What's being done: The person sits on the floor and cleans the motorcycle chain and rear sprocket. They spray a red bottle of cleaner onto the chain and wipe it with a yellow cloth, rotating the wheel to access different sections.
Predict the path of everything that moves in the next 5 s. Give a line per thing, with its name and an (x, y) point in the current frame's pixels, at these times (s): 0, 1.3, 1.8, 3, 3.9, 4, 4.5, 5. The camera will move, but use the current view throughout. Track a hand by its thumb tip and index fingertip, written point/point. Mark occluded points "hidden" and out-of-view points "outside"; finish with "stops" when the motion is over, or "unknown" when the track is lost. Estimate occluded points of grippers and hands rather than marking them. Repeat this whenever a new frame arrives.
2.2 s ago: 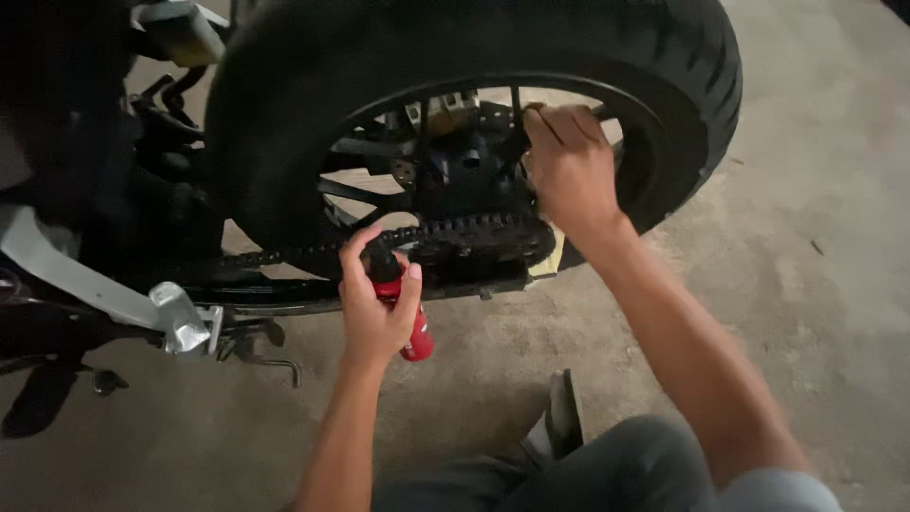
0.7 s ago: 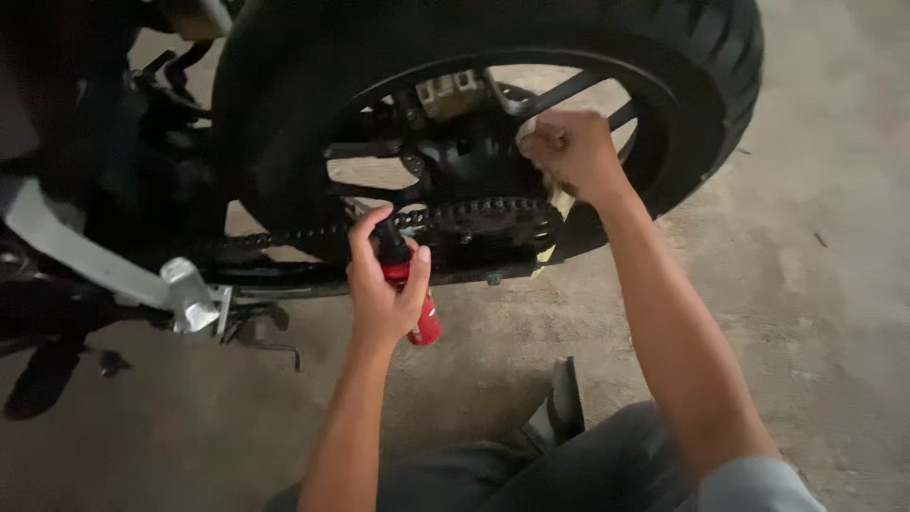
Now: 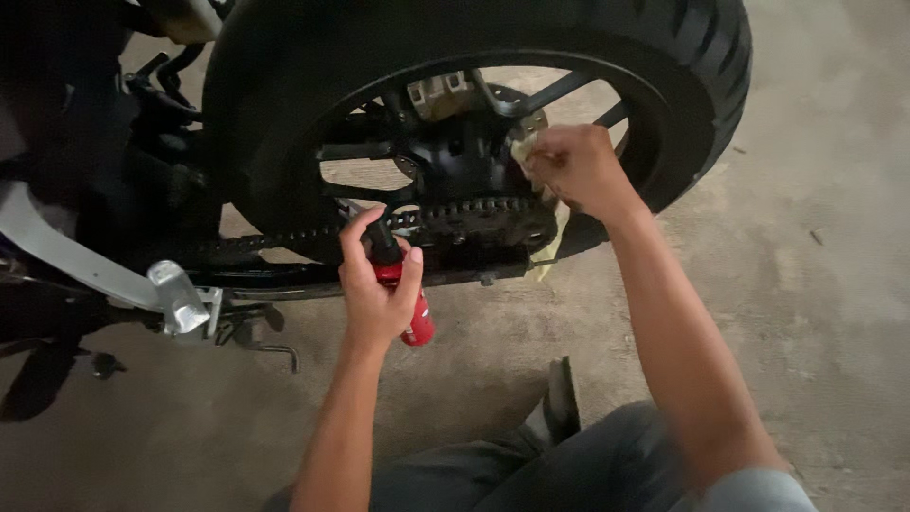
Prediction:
yellow cloth: (547, 196) (500, 185) (541, 187) (532, 148) (538, 145) (529, 136) (537, 144) (462, 117)
right hand: (530, 154)/(535, 157) (486, 175)/(474, 171) (546, 198)/(543, 183) (553, 79)/(521, 90) (557, 108)/(557, 81) (538, 117)/(534, 91) (572, 129)/(560, 116) (475, 104)/(478, 74)

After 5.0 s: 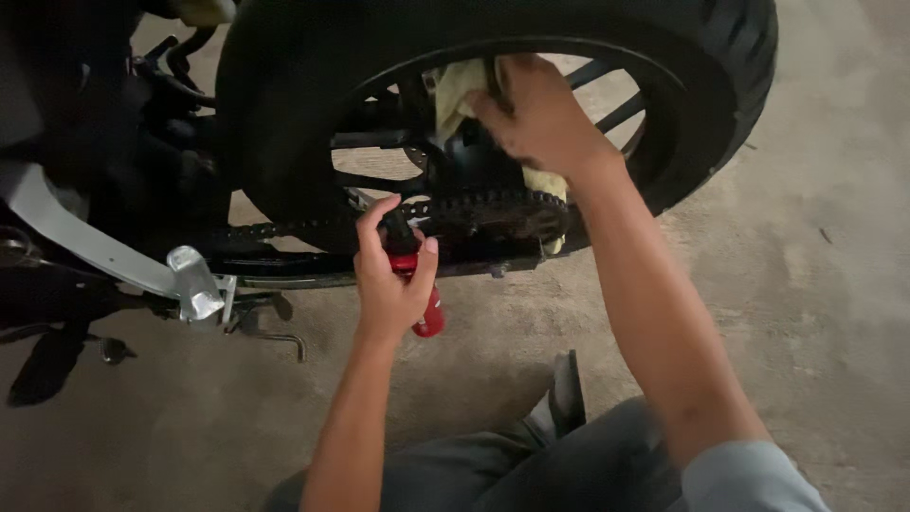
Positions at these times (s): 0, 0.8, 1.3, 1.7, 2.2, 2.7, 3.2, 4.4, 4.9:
red spray bottle: (412, 277) (414, 280) (410, 277) (414, 279) (413, 280) (414, 277) (422, 263) (473, 215) (447, 246)
yellow cloth: (476, 111) (484, 93) (559, 218) (545, 258) (562, 238) (575, 206) (562, 188) (583, 179) (524, 156)
left hand: (429, 240)/(397, 198) (429, 245)/(398, 205) (421, 243)/(390, 201) (428, 244)/(397, 202) (429, 246)/(398, 206) (430, 254)/(395, 205) (432, 233)/(377, 185) (485, 196)/(468, 142) (470, 227)/(428, 175)
right hand: (490, 98)/(493, 68) (535, 121)/(513, 86) (577, 200)/(558, 191) (564, 172)/(557, 166) (567, 172)/(553, 157) (563, 151)/(537, 132) (583, 156)/(574, 138) (639, 143)/(634, 147) (516, 184)/(494, 164)

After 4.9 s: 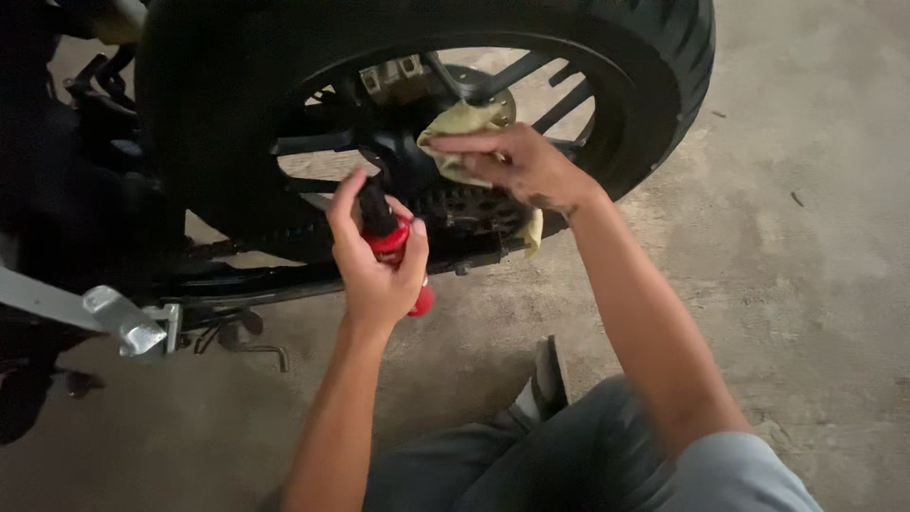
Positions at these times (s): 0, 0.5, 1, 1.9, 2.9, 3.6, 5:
red spray bottle: (394, 249) (404, 257) (405, 258) (400, 254) (404, 259) stops
yellow cloth: (472, 145) (472, 138) (460, 137) (482, 171) (399, 127) (389, 152) (506, 152)
left hand: (418, 226)/(365, 175) (428, 239)/(380, 193) (429, 243)/(381, 191) (424, 238)/(376, 184) (427, 240)/(380, 188) (429, 241)/(386, 189) (436, 245)/(392, 188)
right hand: (466, 175)/(442, 156) (459, 160)/(450, 153) (472, 154)/(463, 147) (465, 126)/(464, 123) (407, 140)/(400, 131) (395, 139)/(388, 127) (481, 102)/(469, 71)

